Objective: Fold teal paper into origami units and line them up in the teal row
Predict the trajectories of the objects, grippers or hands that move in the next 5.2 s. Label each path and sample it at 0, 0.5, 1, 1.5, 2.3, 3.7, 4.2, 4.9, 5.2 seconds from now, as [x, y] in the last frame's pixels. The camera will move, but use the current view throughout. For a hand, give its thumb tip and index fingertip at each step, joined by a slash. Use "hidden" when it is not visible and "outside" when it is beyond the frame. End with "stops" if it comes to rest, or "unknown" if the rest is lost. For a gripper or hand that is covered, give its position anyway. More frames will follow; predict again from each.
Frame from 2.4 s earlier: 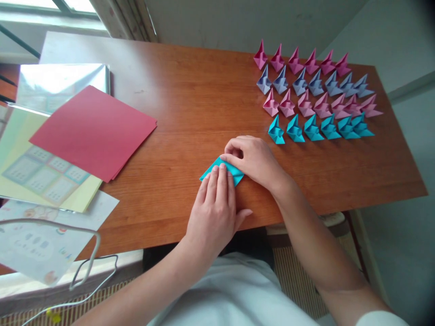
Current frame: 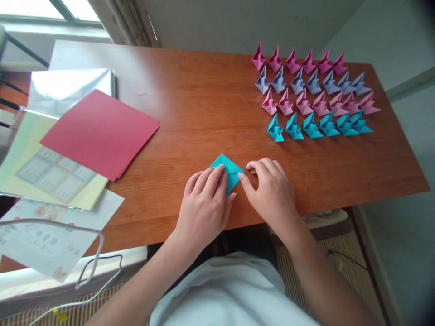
teal folded paper: [226, 173] [223, 173] [219, 175] [226, 189] [226, 179] [227, 177] [227, 177] [229, 173] [228, 172]
left hand: [233, 194]/[229, 174] [226, 191]/[230, 175] [227, 186]/[229, 175] [230, 184]/[223, 186] [217, 188]/[227, 183] [223, 195]/[230, 182] [223, 187]/[229, 181] [225, 183]/[228, 182] [226, 182]/[228, 182]
right hand: [241, 175]/[245, 171] [240, 173]/[239, 175] [236, 184]/[234, 171] [236, 174]/[235, 171] [231, 163]/[226, 158] [240, 187]/[235, 178] [241, 190]/[233, 179] [246, 180]/[235, 177] [248, 179]/[238, 178]

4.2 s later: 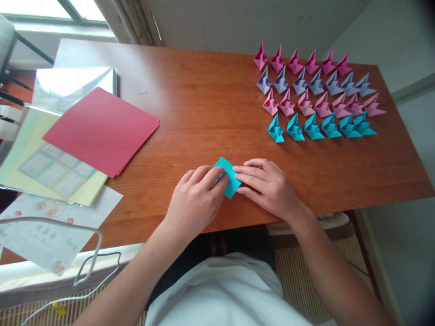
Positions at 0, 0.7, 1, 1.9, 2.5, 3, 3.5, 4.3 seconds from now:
teal folded paper: [226, 177] [227, 173] [227, 172] [227, 169] [225, 169] stops
left hand: [221, 187]/[227, 181] [223, 182]/[226, 182] [224, 182]/[226, 182] [224, 174]/[226, 177] [226, 177]/[225, 178] [205, 178]/[208, 181] [204, 179]/[210, 176] [222, 166]/[223, 160]
right hand: [239, 190]/[232, 179] [245, 180]/[234, 177] [246, 179]/[237, 178] [244, 174]/[240, 175] [233, 173]/[230, 175] stops

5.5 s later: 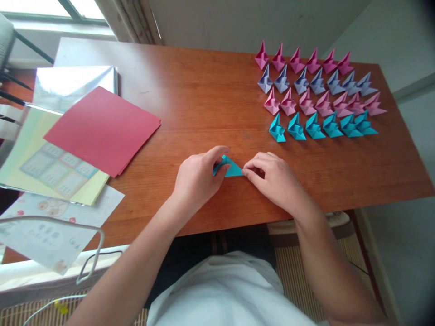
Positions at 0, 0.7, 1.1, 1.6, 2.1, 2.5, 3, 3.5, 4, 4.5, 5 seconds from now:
left hand: [225, 165]/[228, 153] [226, 163]/[228, 148] [223, 165]/[227, 148] [214, 170]/[219, 158] [214, 171]/[219, 159] [215, 170]/[220, 159] [232, 194]/[238, 172] [248, 205]/[236, 172] stops
right hand: [244, 171]/[246, 177] [229, 159]/[226, 160] [227, 158]/[227, 161] [228, 159]/[227, 161] [229, 157]/[230, 162] [228, 158]/[229, 157] [230, 158]/[226, 159] stops

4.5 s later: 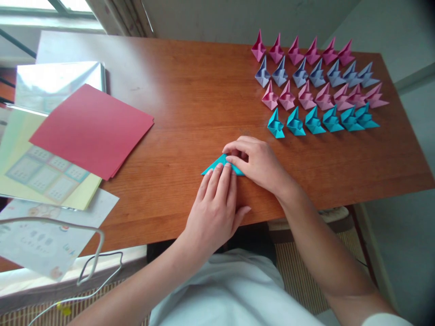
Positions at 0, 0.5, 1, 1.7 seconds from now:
right hand: [230, 157]/[225, 157] [231, 157]/[226, 157] [227, 155]/[226, 156] [238, 154]/[229, 156]

